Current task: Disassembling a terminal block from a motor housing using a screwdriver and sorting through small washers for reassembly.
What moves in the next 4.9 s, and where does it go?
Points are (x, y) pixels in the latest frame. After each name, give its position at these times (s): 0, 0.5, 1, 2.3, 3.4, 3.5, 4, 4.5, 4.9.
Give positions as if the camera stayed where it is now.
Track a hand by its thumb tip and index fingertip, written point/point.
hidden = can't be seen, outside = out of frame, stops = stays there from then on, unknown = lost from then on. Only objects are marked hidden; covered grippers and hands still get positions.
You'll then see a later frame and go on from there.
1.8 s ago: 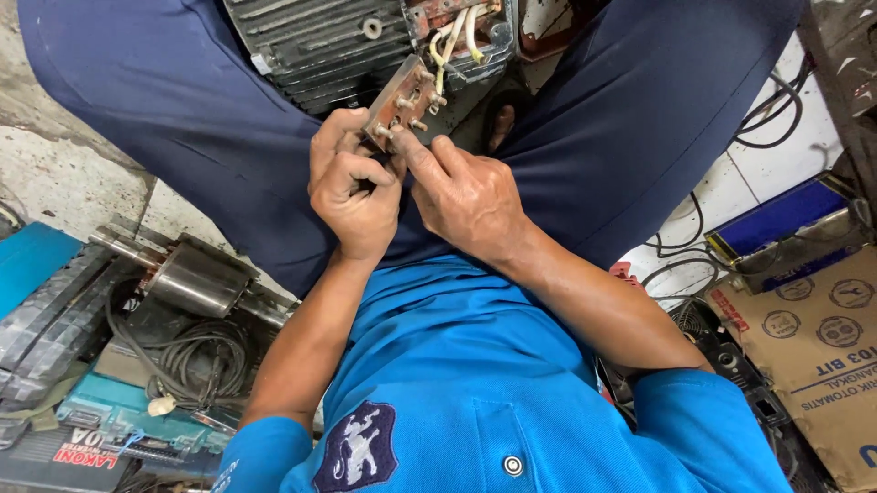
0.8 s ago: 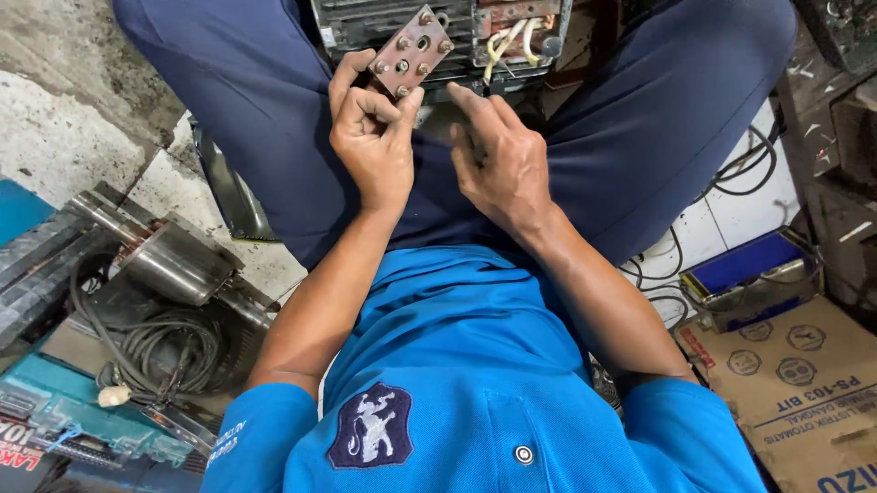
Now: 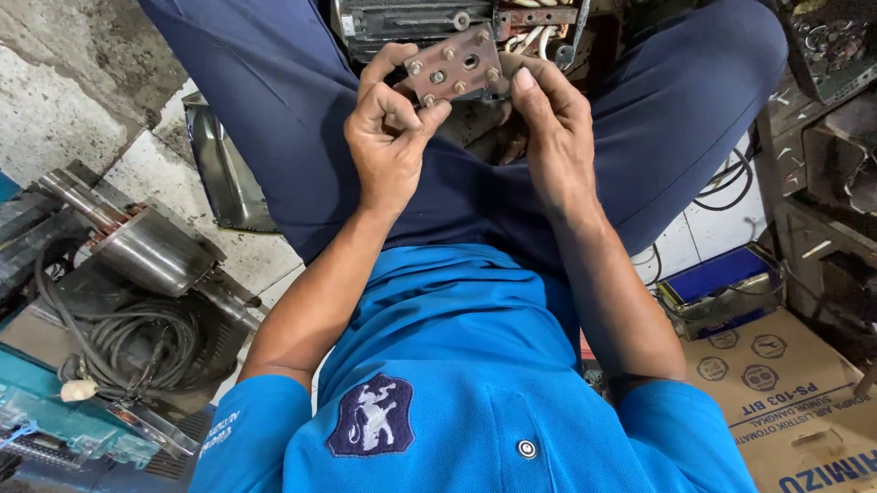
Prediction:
reddish-brown terminal block with six studs: (454, 67) (460, 75) (461, 77) (449, 76) (443, 72) (445, 75) (466, 93) (486, 89) (482, 83)
small metal screw: hidden hidden hidden hidden hidden (492, 112) (521, 129) (668, 28) (600, 28)
small metal screw: (437, 77) (444, 79) (445, 81) (435, 84) (428, 84) (431, 86) (452, 98) (473, 92) (469, 87)
left hand: (444, 114)/(410, 134) (450, 114)/(420, 130) (452, 118)/(422, 101) (449, 120)/(406, 59) (441, 122)/(393, 62) (442, 124)/(396, 63) (456, 133)/(425, 71) (475, 124)/(450, 64) (470, 117)/(446, 60)
right hand: (522, 77)/(495, 60) (507, 88)/(492, 77) (510, 91)/(493, 84) (510, 142)/(496, 77) (502, 119)/(503, 85) (508, 121)/(508, 87) (525, 143)/(535, 134) (659, 29)/(666, 11) (599, 38)/(612, 12)

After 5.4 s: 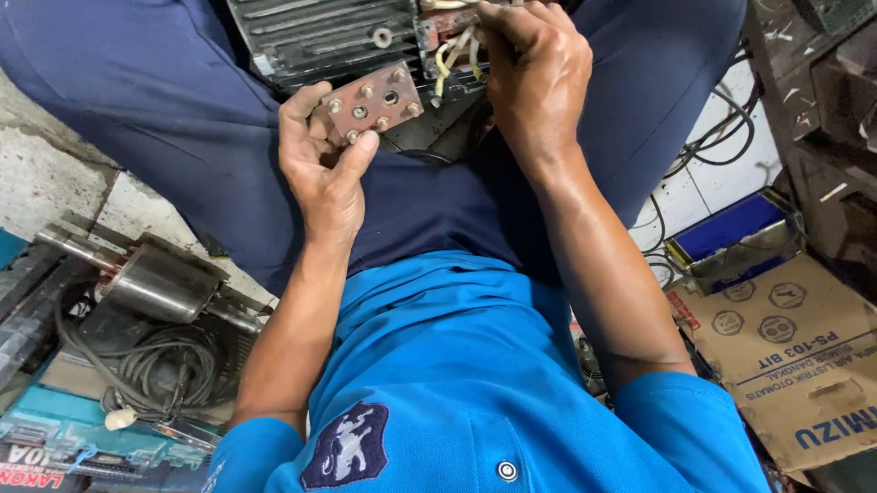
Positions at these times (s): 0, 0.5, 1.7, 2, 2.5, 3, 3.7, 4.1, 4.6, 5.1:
reddish-brown terminal block with six studs: (373, 105) (363, 110) (254, 203) (243, 219) (176, 259) (110, 289) (122, 279) (166, 289) (254, 237) (276, 240)
small metal screw: (359, 112) (349, 119) hidden hidden (220, 238) (218, 240) hidden hidden hidden hidden
left hand: (371, 145)/(321, 91) (367, 153)/(308, 99) (278, 239)/(246, 242) (268, 251)/(218, 248) (213, 268)/(151, 290) (155, 296)/(79, 328) (153, 295)/(97, 309) (186, 310)/(121, 301) (269, 266)/(198, 241) (298, 267)/(225, 249)
right hand: (492, 27)/outside (527, 37)/(519, 18) (274, 172)/(238, 180) (257, 185)/(239, 192) (204, 223)/(183, 217) (228, 243)/(196, 235) (224, 252)/(212, 250) (236, 250)/(223, 239) (297, 240)/(286, 227) (299, 252)/(289, 229)

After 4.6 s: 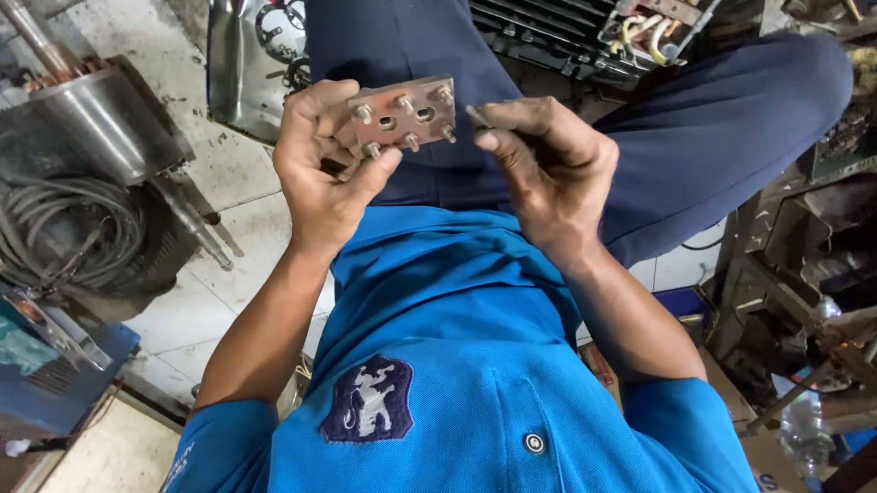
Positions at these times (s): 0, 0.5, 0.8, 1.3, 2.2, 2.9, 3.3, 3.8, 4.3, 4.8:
reddish-brown terminal block with six studs: (406, 118) (444, 129) (453, 127) (479, 128) (494, 142) (496, 140) (620, 155) (653, 188) outside hidden
small metal screw: (476, 116) (467, 133) (480, 130) (502, 137) (519, 141) (515, 145) (524, 97) (539, 20) outside outside
left hand: (393, 158)/(348, 89) (432, 172)/(398, 109) (443, 177)/(407, 117) (462, 179)/(433, 110) (464, 176)/(440, 98) (468, 175)/(456, 80) (586, 180)/(642, 182) (642, 283)/(689, 260) outside unknown
right hand: (475, 138)/(482, 118) (471, 152)/(479, 122) (475, 150)/(494, 128) (506, 155)/(514, 132) (525, 177)/(586, 137) (563, 178)/(542, 106) (683, 98)/(610, 51) (695, 38)/(582, 57) outside unknown

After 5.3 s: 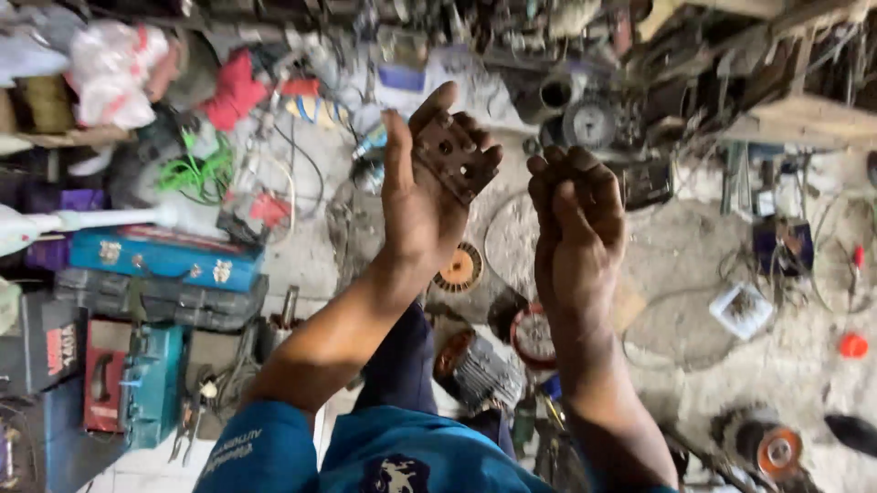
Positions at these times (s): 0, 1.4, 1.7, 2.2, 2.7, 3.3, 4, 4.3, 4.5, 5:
reddish-brown terminal block with six studs: (454, 156) (450, 205) (417, 266) (356, 349) (330, 353) (349, 243) (513, 307) (589, 336) hidden hidden
clear plastic container of washers: hidden hidden hidden hidden hidden hidden (542, 297) (611, 370) (618, 425) (633, 486)
left hand: (387, 122)/(453, 86) (444, 163)/(453, 165) (402, 231)/(404, 223) (331, 329)/(340, 322) (303, 334)/(308, 331) (334, 214)/(334, 199) (552, 301)/(562, 284) (617, 351)/(626, 343) (629, 406)/(639, 404) (638, 458)/(652, 461)
right hand: (565, 188)/(573, 158) (474, 158)/(472, 150) (559, 111)/(560, 88) (520, 127)/(524, 109) (470, 169)/(474, 163) (489, 263)/(494, 261) (566, 340)/(570, 344) (616, 402)/(619, 406) (622, 467)/(630, 466) outside

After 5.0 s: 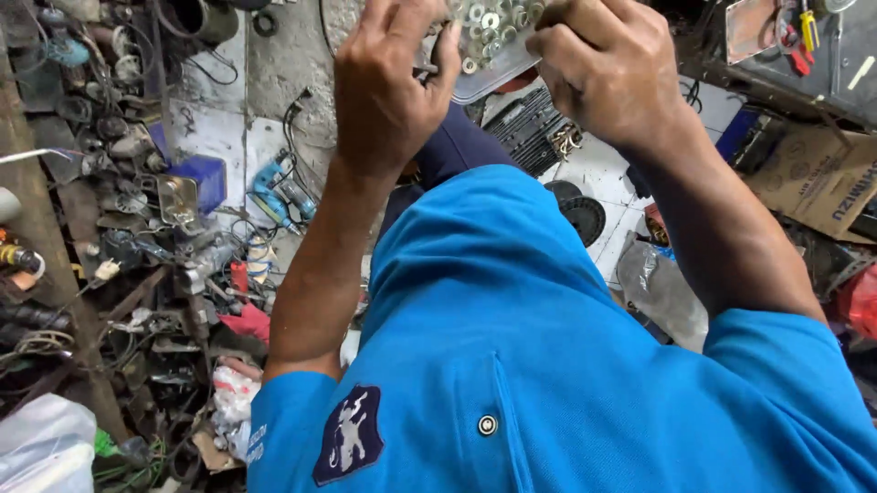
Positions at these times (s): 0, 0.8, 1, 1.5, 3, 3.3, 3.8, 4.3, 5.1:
reddish-brown terminal block with six studs: hidden hidden hidden (440, 71) hidden hidden (367, 72) (362, 85) (420, 89)
clear plastic container of washers: (491, 34) (487, 77) (495, 67) outside outside outside (521, 53) (629, 37) (485, 94)
small metal screw: hidden hidden hidden hidden hidden hidden hidden (401, 72) (438, 74)
left hand: (446, 25)/(442, 9) (451, 63)/(441, 43) (456, 62)/(450, 37) (460, 33)/(452, 25) outside/(397, 6) (364, 35)/(356, 38) (393, 62)/(389, 58) (391, 77)/(390, 70) (447, 73)/(444, 72)
right hand: (538, 36)/(537, 41) (522, 95)/(527, 90) (528, 87)/(533, 88) (541, 66)/(539, 56) (552, 12)/outside (595, 19)/(598, 18) (566, 120)/(569, 112) (630, 86)/(641, 90) (491, 178)/(515, 141)

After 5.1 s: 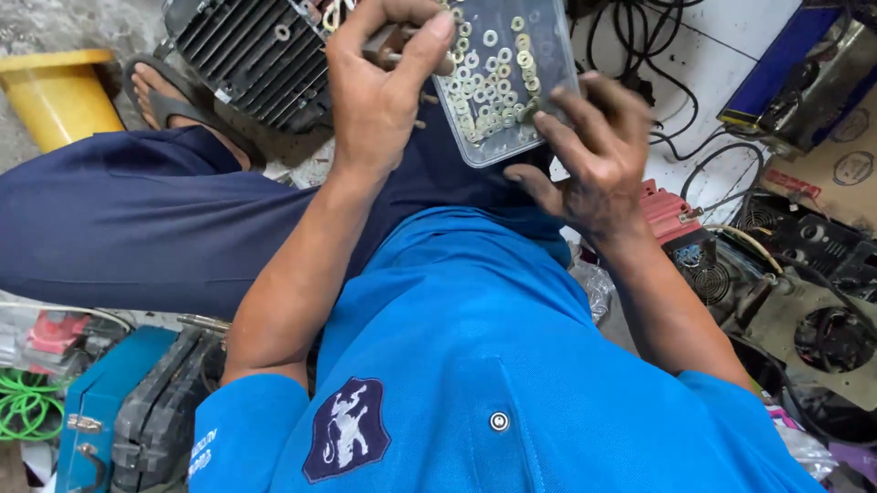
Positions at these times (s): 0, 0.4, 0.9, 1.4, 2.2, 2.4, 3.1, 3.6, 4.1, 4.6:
reddish-brown terminal block with six studs: (400, 55) (402, 75) (394, 82) (404, 96) (404, 102) (401, 103) (403, 105) (411, 118) (400, 109) (403, 112)
clear plastic container of washers: (503, 68) (491, 52) stops
small metal screw: (429, 32) (457, 32) (452, 47) (462, 62) (459, 70) (458, 73) (464, 78) (466, 75) (429, 127) (421, 138)
small metal washer: hidden hidden (500, 80) (498, 63) (468, 68) (465, 73) (467, 80) hidden hidden hidden
left hand: (444, 31)/(440, 24) (443, 46)/(450, 25) (440, 58)/(447, 40) (458, 79)/(460, 63) (447, 77)/(455, 63) (442, 77)/(453, 63) (454, 90)/(461, 76) (347, 39)/(456, 37) (350, 49)/(418, 33) (357, 57)/(417, 38)
right hand: (499, 172)/(538, 113) (505, 92)/(513, 98) (505, 79)/(503, 62) (495, 72)/(505, 53) (471, 94)/(475, 82) (459, 102)/(474, 95) (464, 93)/(466, 67) (469, 95)/(479, 67) (440, 142)/(437, 123) (434, 142)/(421, 129)

